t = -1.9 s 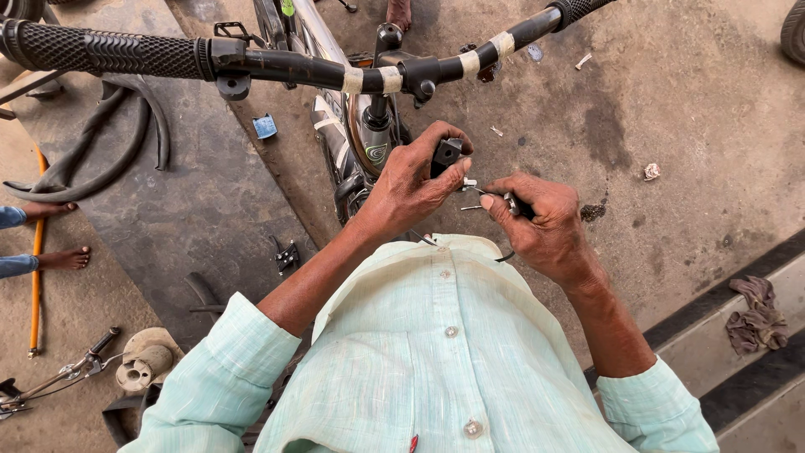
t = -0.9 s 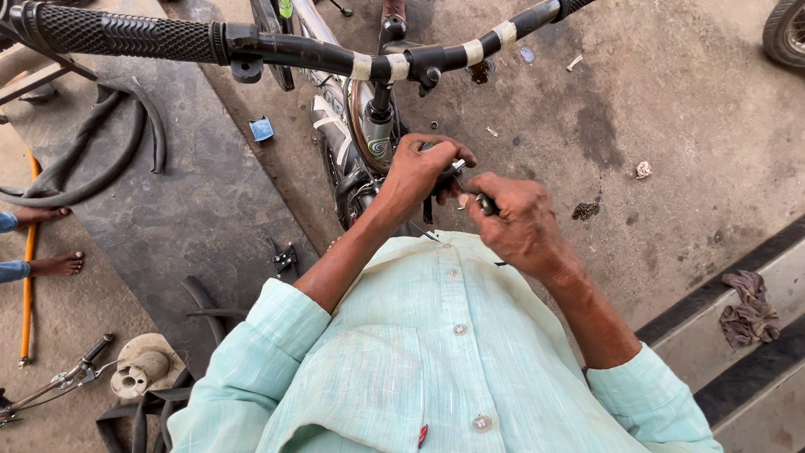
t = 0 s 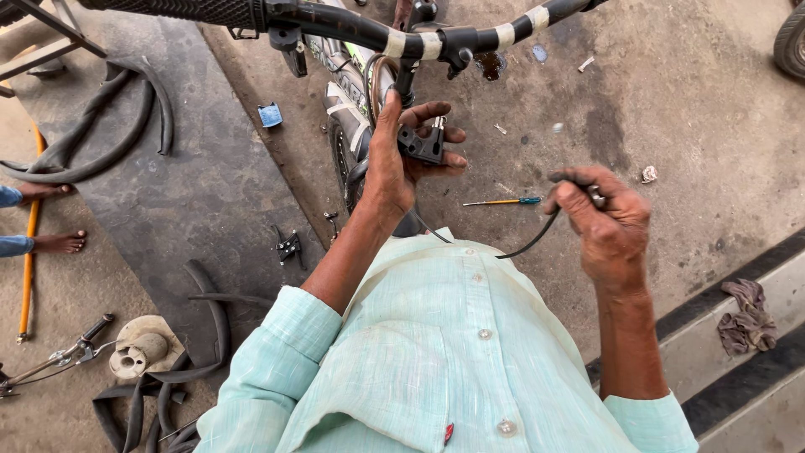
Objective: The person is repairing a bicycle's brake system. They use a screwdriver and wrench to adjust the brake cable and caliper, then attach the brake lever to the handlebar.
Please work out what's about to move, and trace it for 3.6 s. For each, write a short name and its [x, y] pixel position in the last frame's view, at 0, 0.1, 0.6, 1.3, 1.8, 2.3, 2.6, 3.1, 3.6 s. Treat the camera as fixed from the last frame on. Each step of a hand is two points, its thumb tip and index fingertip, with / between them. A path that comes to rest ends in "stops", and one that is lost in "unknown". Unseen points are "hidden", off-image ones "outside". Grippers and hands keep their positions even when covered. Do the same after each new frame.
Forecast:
old black brake lever housing: [421, 145] [419, 146] [287, 245] [83, 362] hidden hidden hidden hidden hidden
black brake cable: [518, 252] [515, 252] [526, 246] [515, 283] [613, 227] [575, 238] [537, 263] [539, 276] [539, 306]
small silver wrench: [595, 196] [632, 189] [683, 232] [646, 189] [649, 234] [650, 207] [612, 217] [612, 242] [654, 253]
old black lever clamp: [284, 25] [284, 25] [284, 25] [284, 25] [284, 25] [284, 25] [284, 25] [322, 139] hidden
bicycle with white-taped black handlebar: [457, 44] [457, 44] [457, 44] [457, 44] [457, 44] [457, 44] [457, 44] [482, 137] [491, 144]
left hand: [389, 96]/[445, 109] [382, 100]/[443, 106] [274, 204]/[283, 210] [68, 339]/[60, 336] [594, 241]/[590, 216] [521, 270]/[518, 253] [454, 249]/[456, 230] [315, 154]/[311, 105] [361, 139]/[356, 101]
right hand: [569, 188]/[560, 183] [608, 179]/[599, 174] [694, 185]/[687, 185] [621, 163]/[617, 163] [660, 184]/[651, 183] [669, 162]/[662, 167] [606, 194]/[609, 205] [597, 246]/[601, 248] [645, 251]/[645, 252]

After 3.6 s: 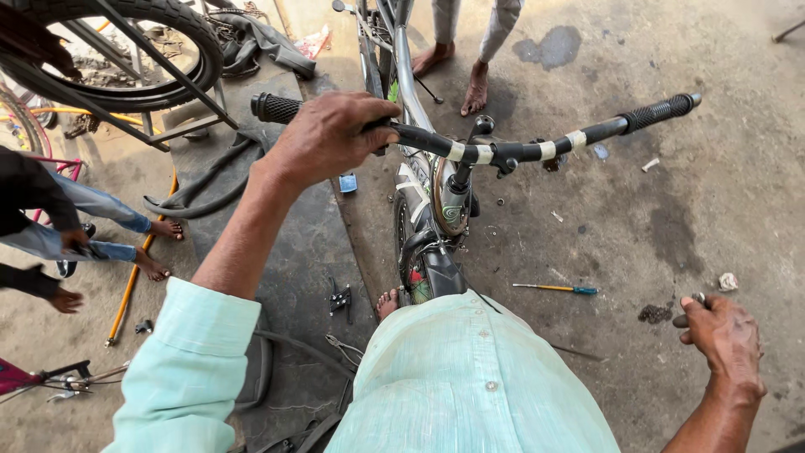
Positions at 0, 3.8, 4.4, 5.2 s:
small silver wrench: [698, 301] [509, 289] stops
long yellow screwdriver with teal handle: [556, 288] [535, 306] [477, 290] [425, 225]
bicycle with white-taped black handlebar: [506, 154] hidden [515, 149] [525, 146]
right hand: [690, 301]/[692, 304] [529, 287]/[530, 293] [471, 267]/[469, 245] [422, 204]/[427, 188]

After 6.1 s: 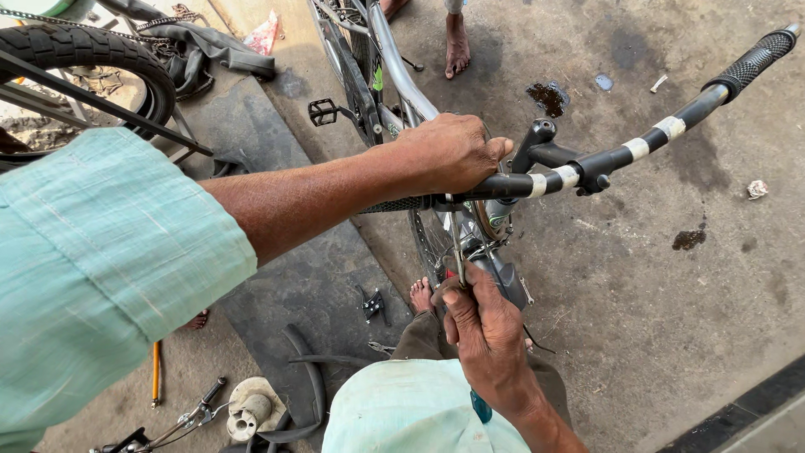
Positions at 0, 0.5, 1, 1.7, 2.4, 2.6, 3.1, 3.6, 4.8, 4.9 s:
long yellow screwdriver with teal handle: [468, 315] [473, 320] [465, 311] [460, 323] [471, 357] [596, 366] [612, 286] [554, 297] [582, 261] [587, 256]
old black lever clamp: [447, 203] [447, 203] [447, 203] [428, 200] [397, 209] [387, 212] [380, 241] [370, 218] [368, 196] [367, 193]
bicycle with white-taped black handlebar: [589, 172] [595, 170] [592, 174] [553, 178] [502, 201] [501, 211] [511, 258] [514, 249] [503, 220] [502, 215]
left hand: [511, 145]/[463, 175] [525, 157]/[466, 188] [516, 159]/[473, 173] [442, 229]/[438, 161] [403, 221]/[412, 206] [399, 230]/[397, 204] [368, 254]/[358, 195] [367, 256]/[347, 186] [381, 211]/[361, 169] [381, 212]/[359, 169]
right hand: [449, 294]/[443, 269] [467, 303]/[444, 287] [449, 282]/[435, 283] [456, 278]/[435, 268] [472, 341]/[460, 301] [589, 302]/[576, 258] [611, 346]/[601, 307] [632, 380]/[638, 344] [722, 360]/[750, 357] [732, 378]/[751, 337]

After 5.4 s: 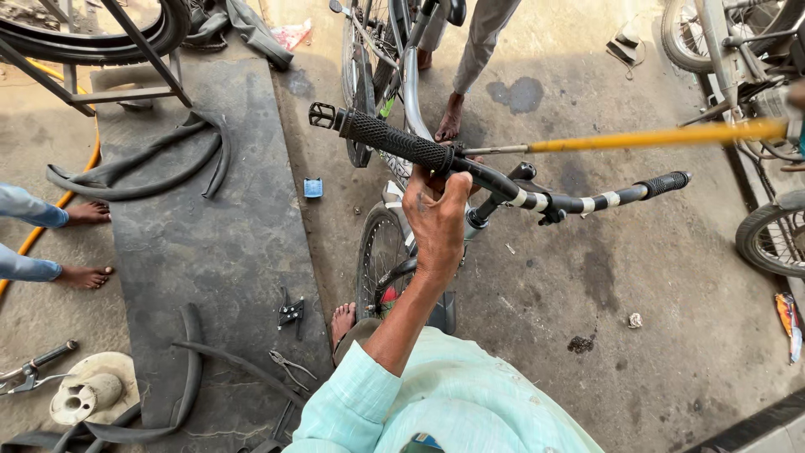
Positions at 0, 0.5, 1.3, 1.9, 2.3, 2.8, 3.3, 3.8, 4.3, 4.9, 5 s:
long yellow screwdriver with teal handle: [642, 138] [535, 87] outside [696, 342] [377, 387] [353, 302] [317, 289] stops
old black lever clamp: [450, 164] [442, 250] [326, 268] hidden hidden hidden hidden hidden hidden hidden hidden
new black brake lever: [291, 308] [291, 308] [291, 308] [291, 308] [291, 308] [291, 308] [291, 308] [282, 319] [264, 330] [209, 401] [225, 431]
new black brake lever: [293, 316] [293, 316] [293, 316] [293, 316] [293, 316] [293, 316] [293, 316] [283, 326] [265, 335] [208, 413] [223, 447]
bicycle with white-taped black handlebar: [553, 205] [469, 267] stops
left hand: [461, 173]/[458, 158] [432, 235]/[429, 212] [331, 262]/[310, 239] [335, 400]/[322, 387] outside [358, 425]/[352, 417] [360, 398]/[362, 396] [362, 395]/[366, 393] [329, 406]/[327, 401] [307, 396]/[253, 361] [313, 391]/[262, 351]
right hand: [722, 319]/[714, 283] [738, 258]/[732, 228] [739, 283]/[744, 265] [608, 328]/[600, 326] [394, 395]/[392, 387] [375, 309]/[373, 310] [332, 305]/[321, 291] [315, 319]/[317, 299] [307, 334]/[304, 308] [308, 359]/[302, 321] [316, 362]/[308, 320]

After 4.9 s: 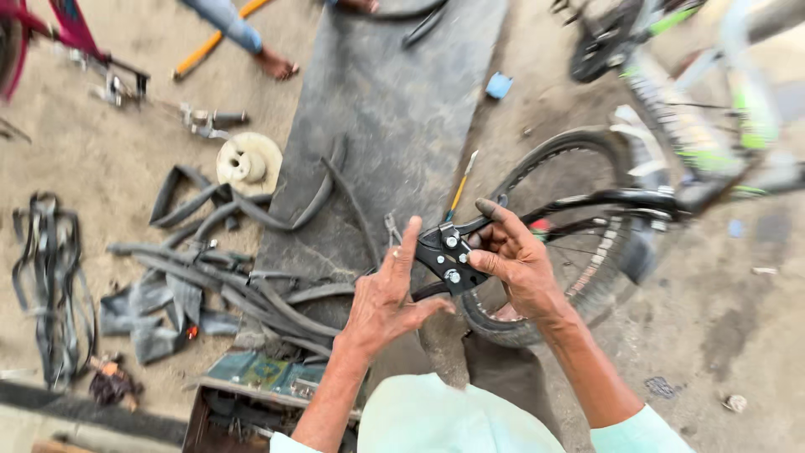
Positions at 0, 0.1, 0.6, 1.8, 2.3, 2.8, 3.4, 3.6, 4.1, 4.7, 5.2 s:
new black brake lever: [450, 243] [509, 295] hidden hidden outside outside outside outside outside outside outside
new black brake lever: [449, 268] [501, 325] hidden hidden outside outside outside outside outside outside outside
left hand: [445, 303]/[406, 219] [464, 305]/[436, 211] [646, 368]/[688, 268] outside/[768, 313] [748, 333]/[716, 302] [692, 327]/[665, 297] [749, 305]/outside [740, 299]/outside outside [665, 417]/[669, 312] [666, 417]/[687, 294]
right hand: [473, 259]/[480, 203] [503, 271]/[514, 204] outside outside [698, 392]/[796, 348] [658, 373]/[745, 334] [663, 379]/[769, 341] [660, 384]/[730, 349] [649, 385]/[706, 342] [677, 424]/[711, 330] [676, 392]/[660, 332]

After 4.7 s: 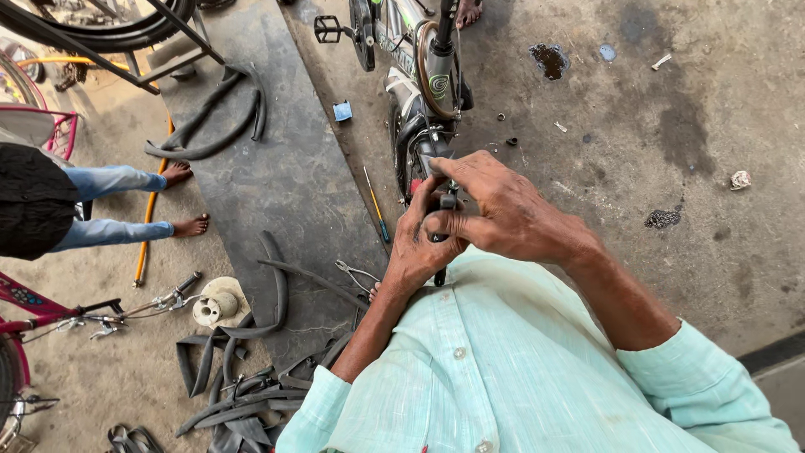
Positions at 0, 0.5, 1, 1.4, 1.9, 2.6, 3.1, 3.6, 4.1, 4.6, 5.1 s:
new black brake lever: [440, 216] [425, 207] [374, 184] [384, 195] [455, 254] [452, 263] [465, 267] [454, 246] [401, 264] [423, 174] [482, 183]
new black brake lever: [447, 205] [430, 225] [399, 185] [408, 186] [464, 272] [460, 292] [473, 292] [464, 282] [654, 178] [593, 212] [557, 193]
left hand: [477, 236]/[444, 168] [465, 234]/[395, 152] [379, 171]/[349, 122] [372, 182]/[346, 126] [443, 272]/[425, 229] [459, 240]/[454, 270] [459, 238]/[448, 234] [460, 260]/[449, 271] [402, 251]/[409, 254] [412, 170]/[405, 161] [476, 211]/[492, 196]
right hand: [436, 232]/[439, 161] [419, 214]/[420, 185] [405, 248]/[414, 146] [398, 256]/[422, 163] [482, 288]/[468, 195] [473, 290]/[465, 222] [474, 267]/[502, 259] [553, 235]/[557, 220] [630, 176]/[620, 172] [574, 221]/[571, 204] [578, 197]/[552, 182]

